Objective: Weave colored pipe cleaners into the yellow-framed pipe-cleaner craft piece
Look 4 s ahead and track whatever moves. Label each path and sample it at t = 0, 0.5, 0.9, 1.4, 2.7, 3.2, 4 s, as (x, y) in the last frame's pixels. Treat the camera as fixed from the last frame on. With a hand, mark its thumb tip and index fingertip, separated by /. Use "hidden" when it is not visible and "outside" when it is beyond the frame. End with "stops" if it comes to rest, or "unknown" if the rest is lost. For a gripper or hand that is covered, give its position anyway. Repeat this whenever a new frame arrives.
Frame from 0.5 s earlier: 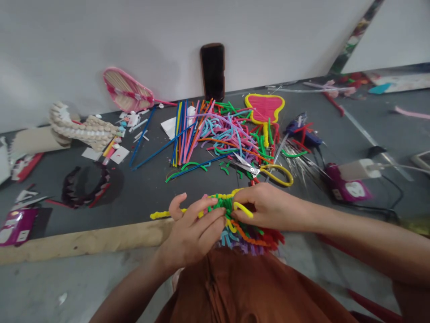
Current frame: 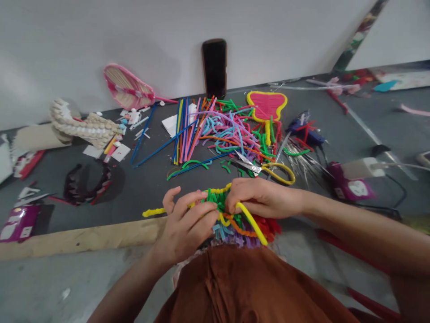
yellow-framed multicolored pipe-cleaner craft: (235, 218) (238, 222) (238, 223) (239, 224) (233, 218) (228, 210) (232, 209)
yellow pipe cleaner: (250, 220) (261, 220) (253, 220) (249, 208) (255, 230) (254, 228) (240, 200)
left hand: (213, 216)/(218, 215) (216, 218)/(222, 217) (217, 217)/(222, 219) (219, 215)/(224, 216) (221, 204)/(226, 209) (221, 201)/(229, 202) (216, 202)/(224, 203)
right hand: (235, 209)/(232, 218) (234, 210)/(233, 220) (229, 210)/(227, 218) (225, 205)/(226, 210) (235, 220)/(230, 218) (243, 217)/(235, 217) (224, 198)/(219, 198)

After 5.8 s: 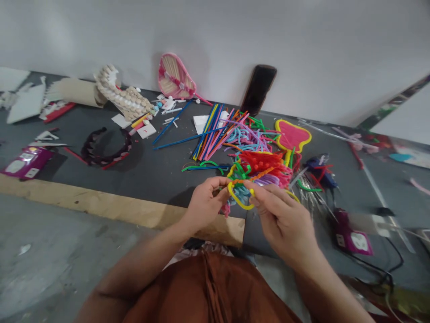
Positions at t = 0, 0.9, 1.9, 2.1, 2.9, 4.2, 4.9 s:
yellow-framed multicolored pipe-cleaner craft: (252, 177) (246, 172) (252, 183) (248, 188) (264, 227) (257, 193) (252, 187)
yellow pipe cleaner: (242, 204) (238, 201) (237, 201) (241, 209) (238, 204) (233, 211) (254, 202)
left hand: (235, 189)/(233, 186) (224, 188)/(231, 184) (227, 199)/(234, 196) (227, 199)/(233, 200) (236, 217)/(241, 223) (228, 191)/(230, 192) (233, 184)/(236, 191)
right hand: (256, 198)/(241, 187) (243, 192)/(249, 191) (252, 206)/(243, 204) (247, 210)/(249, 207) (234, 194)/(235, 199) (247, 242)/(238, 243) (269, 206)/(263, 205)

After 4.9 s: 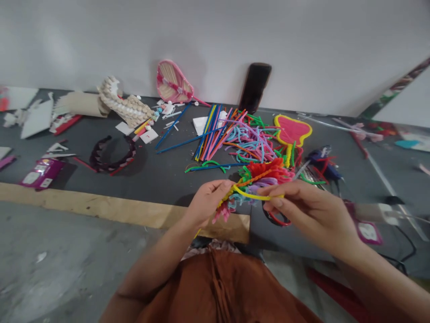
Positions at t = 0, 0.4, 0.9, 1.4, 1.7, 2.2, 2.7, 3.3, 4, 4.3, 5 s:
yellow-framed multicolored pipe-cleaner craft: (254, 182) (256, 180) (250, 170) (246, 169) (248, 177) (246, 202) (259, 205) (259, 206) (262, 215) (261, 210) (258, 186)
yellow pipe cleaner: (255, 196) (247, 203) (243, 191) (239, 190) (237, 189) (234, 187) (247, 190) (249, 192) (243, 196) (242, 190) (239, 201)
left hand: (234, 180)/(239, 188) (240, 186)/(238, 190) (237, 191)/(237, 188) (233, 192)/(237, 190) (238, 194)/(239, 195) (239, 204)/(240, 204) (240, 208)/(242, 203) (243, 212)/(241, 204) (245, 214)/(247, 212) (246, 209)/(245, 209) (238, 194)/(240, 191)
right hand: (271, 199)/(265, 198) (255, 202)/(253, 199) (252, 192)/(254, 195) (245, 191)/(239, 188) (246, 193)/(244, 194) (238, 193)/(241, 198) (234, 174)/(241, 180) (237, 178)/(245, 183) (231, 179)/(234, 182) (238, 170)/(240, 174) (255, 227)/(247, 231)

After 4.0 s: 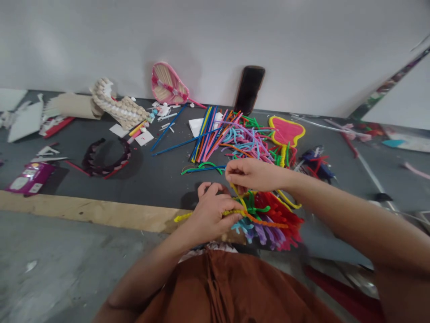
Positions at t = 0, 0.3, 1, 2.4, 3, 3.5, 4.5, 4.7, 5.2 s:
yellow-framed multicolored pipe-cleaner craft: (259, 215) (258, 211) (254, 187) (244, 196) (245, 175) (238, 166) (231, 167) (236, 170) (237, 173)
yellow pipe cleaner: (240, 197) (238, 191) (235, 203) (242, 202) (237, 192) (230, 188) (228, 189) (225, 184) (229, 188)
left hand: (242, 215)/(244, 213) (242, 210)/(241, 210) (234, 195)/(236, 192) (246, 197)/(240, 202) (234, 187)/(233, 188) (228, 189)/(228, 186) (224, 189)/(228, 188) (222, 186)/(224, 185) (227, 188)/(226, 188)
right hand: (227, 180)/(230, 183) (234, 171)/(236, 175) (252, 228)/(244, 232) (256, 199)/(247, 203) (251, 195)/(245, 194) (240, 189)/(244, 194) (237, 194)/(233, 186) (244, 199)/(241, 189) (251, 201)/(241, 193)

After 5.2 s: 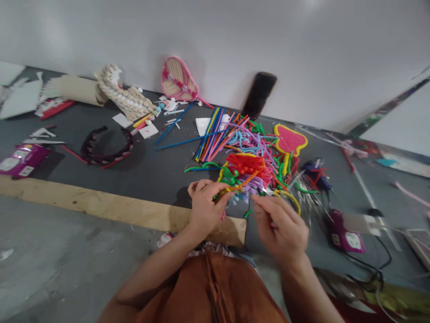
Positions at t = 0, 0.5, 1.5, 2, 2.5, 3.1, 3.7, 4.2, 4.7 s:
yellow-framed multicolored pipe-cleaner craft: (242, 175) (240, 178) (259, 225) (262, 238) (264, 238) (256, 232) (256, 205) (259, 218) (256, 238)
yellow pipe cleaner: (232, 189) (239, 198) (256, 219) (249, 220) (253, 223) (250, 217) (251, 201) (247, 204) (248, 219)
left hand: (231, 190)/(229, 189) (233, 197)/(234, 197) (245, 219)/(244, 220) (250, 235)/(246, 233) (246, 233)/(243, 230) (241, 222)/(241, 227) (240, 208)/(245, 198) (242, 217)/(244, 212) (242, 231)/(241, 231)
right hand: (256, 204)/(247, 195) (247, 199)/(245, 200) (246, 203)/(254, 215) (241, 201)/(246, 210) (248, 207)/(248, 209) (249, 204)/(247, 215) (262, 199)/(248, 199) (259, 195)/(243, 183) (251, 218)/(252, 223)

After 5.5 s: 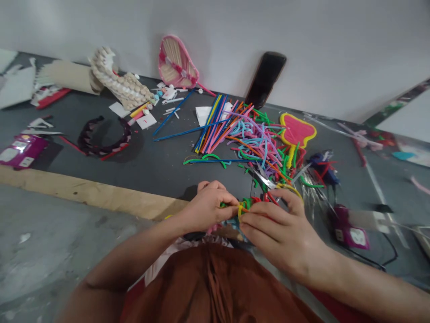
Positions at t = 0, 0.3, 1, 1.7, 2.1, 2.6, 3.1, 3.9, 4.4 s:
yellow-framed multicolored pipe-cleaner craft: (243, 214) (246, 211) (248, 211) (249, 212) (257, 228) (258, 231) (258, 231) (258, 233) (252, 216)
yellow pipe cleaner: (240, 213) (242, 215) (243, 215) (244, 212) (253, 230) (256, 226) (252, 224) (247, 222) (243, 221)
left hand: (239, 210)/(240, 212) (237, 210)/(246, 205) (245, 211)/(247, 211) (241, 214)/(244, 207) (249, 237)/(245, 223) (249, 236)/(248, 231) (242, 228)/(239, 233) (242, 228)/(239, 234) (243, 216)/(246, 218)
right hand: (248, 226)/(240, 229) (257, 227)/(248, 228) (254, 229)/(247, 226) (263, 216)/(252, 218) (258, 216)/(254, 222) (258, 214)/(257, 223) (251, 214)/(250, 223) (242, 207)/(243, 214) (252, 251)/(244, 247)

